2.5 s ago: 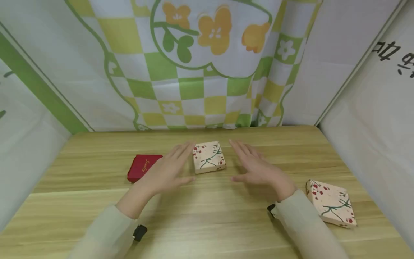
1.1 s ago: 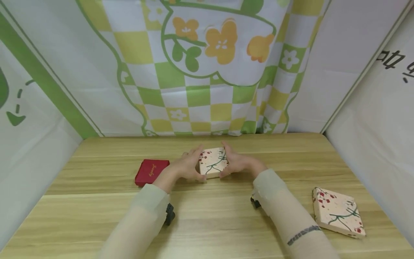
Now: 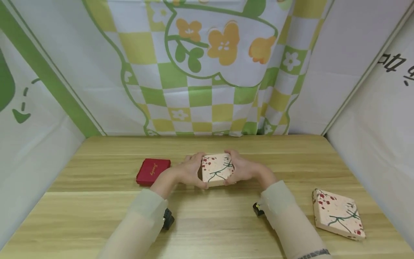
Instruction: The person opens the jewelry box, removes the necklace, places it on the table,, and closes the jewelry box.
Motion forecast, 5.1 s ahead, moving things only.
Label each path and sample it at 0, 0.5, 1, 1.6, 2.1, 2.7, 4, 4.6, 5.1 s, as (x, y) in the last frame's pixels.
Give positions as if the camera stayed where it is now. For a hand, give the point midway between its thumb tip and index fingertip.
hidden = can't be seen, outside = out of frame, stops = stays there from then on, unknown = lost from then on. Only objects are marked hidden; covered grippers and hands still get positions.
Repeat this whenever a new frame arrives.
cream floral box lid: (217, 169) (215, 176) (214, 180) (214, 187) (212, 187) (212, 185) (223, 170) (238, 174) (229, 204)
cream box base with white interior: hidden hidden hidden hidden hidden hidden (196, 186) (183, 182) (181, 182)
black square foam insert: hidden hidden hidden hidden hidden hidden (196, 185) (183, 182) (181, 182)
thin silver necklace: hidden hidden hidden hidden hidden hidden (196, 184) (184, 181) (182, 182)
left hand: (201, 168) (198, 174) (196, 179) (195, 189) (192, 188) (190, 186) (178, 183) (165, 182) (162, 182)
right hand: (218, 164) (215, 173) (216, 178) (216, 186) (213, 185) (213, 184) (225, 171) (238, 175) (229, 200)

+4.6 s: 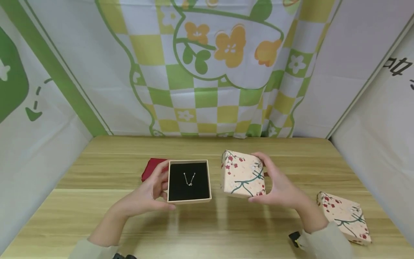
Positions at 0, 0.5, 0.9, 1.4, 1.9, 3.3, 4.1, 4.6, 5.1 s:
cream floral box lid: (243, 174) (234, 203) (232, 213) (232, 217) stops
cream box base with white interior: (189, 181) (187, 182) (187, 183) (190, 182) (197, 184) (208, 186) (207, 185) (202, 188) (196, 199)
black square foam insert: (189, 181) (187, 182) (187, 183) (190, 182) (197, 184) (208, 186) (208, 184) (203, 185) (205, 181)
thin silver necklace: (190, 181) (187, 181) (187, 182) (192, 182) (197, 182) (210, 185) (212, 186) (206, 187) (208, 184)
left hand: (171, 180) (168, 181) (168, 181) (170, 180) (176, 180) (189, 183) (187, 182) (182, 184) (178, 190)
right hand: (243, 175) (234, 200) (231, 210) (231, 214) (219, 172) (212, 179) (212, 171) (207, 171) (210, 168)

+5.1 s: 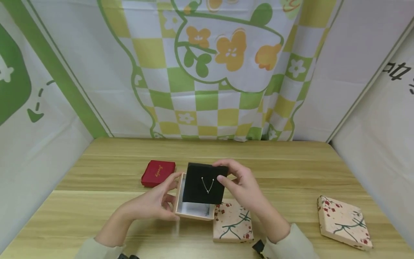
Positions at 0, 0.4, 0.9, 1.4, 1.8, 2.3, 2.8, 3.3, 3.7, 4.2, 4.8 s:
cream box base with white interior: (195, 201) (187, 208) (182, 213) (182, 216) (183, 216) (185, 216) stops
black square foam insert: (205, 183) (209, 181) (218, 170) (218, 178) (218, 189) (218, 193) (218, 191) (215, 187) (216, 181) (214, 178) (213, 177)
thin silver necklace: (208, 186) (212, 184) (220, 172) (220, 180) (219, 190) (219, 194) (220, 192) (217, 188) (218, 182) (217, 179) (215, 176)
left hand: (178, 192) (172, 201) (166, 204) (165, 209) (166, 210) (168, 212) (174, 188) (197, 169) (198, 167) (202, 170) (202, 168)
right hand: (210, 170) (214, 167) (224, 157) (222, 165) (219, 173) (219, 177) (221, 176) (218, 171) (219, 166) (220, 160) (211, 179)

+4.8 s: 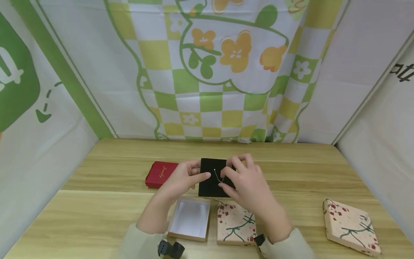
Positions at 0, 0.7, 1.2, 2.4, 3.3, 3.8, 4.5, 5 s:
black square foam insert: (217, 178) (219, 180) (222, 187) (224, 192) (224, 193) stops
thin silver necklace: (219, 178) (221, 177) (226, 177) (228, 178) (232, 178) (234, 177) (236, 176) (237, 176)
left hand: (206, 169) (209, 171) (212, 176) (213, 182) (211, 186) (207, 186) stops
right hand: (215, 180) (219, 182) (223, 179) (228, 175) (237, 165) (241, 162) (246, 160) (251, 157)

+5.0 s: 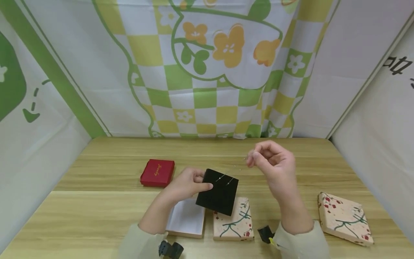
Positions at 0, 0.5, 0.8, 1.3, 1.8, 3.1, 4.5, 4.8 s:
black square foam insert: (217, 192) (215, 191) (213, 194) (210, 193) (208, 192) (209, 193) (197, 188) (196, 188)
thin silver necklace: (232, 173) (231, 171) (230, 171) (231, 168) (233, 166) (241, 163) (255, 162) (241, 158)
left hand: (200, 184) (202, 183) (196, 186) (197, 185) (191, 186) (187, 186) (182, 176) (181, 182)
right hand: (246, 154) (245, 152) (247, 150) (250, 147) (257, 143) (272, 141) (254, 140) (238, 134)

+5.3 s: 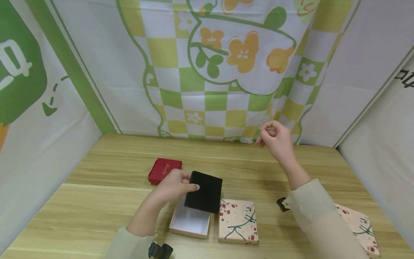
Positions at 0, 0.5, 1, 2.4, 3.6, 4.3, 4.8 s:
black square foam insert: (204, 192) (204, 193) (204, 195) (205, 197) (206, 197) (197, 192) (185, 193)
thin silver necklace: (254, 157) (259, 154) (274, 160) (280, 167) hidden (275, 169) hidden
left hand: (185, 185) (186, 186) (185, 188) (187, 189) (187, 188) (182, 185) (172, 186)
right hand: (254, 131) (257, 127) (277, 135) (296, 158) unknown

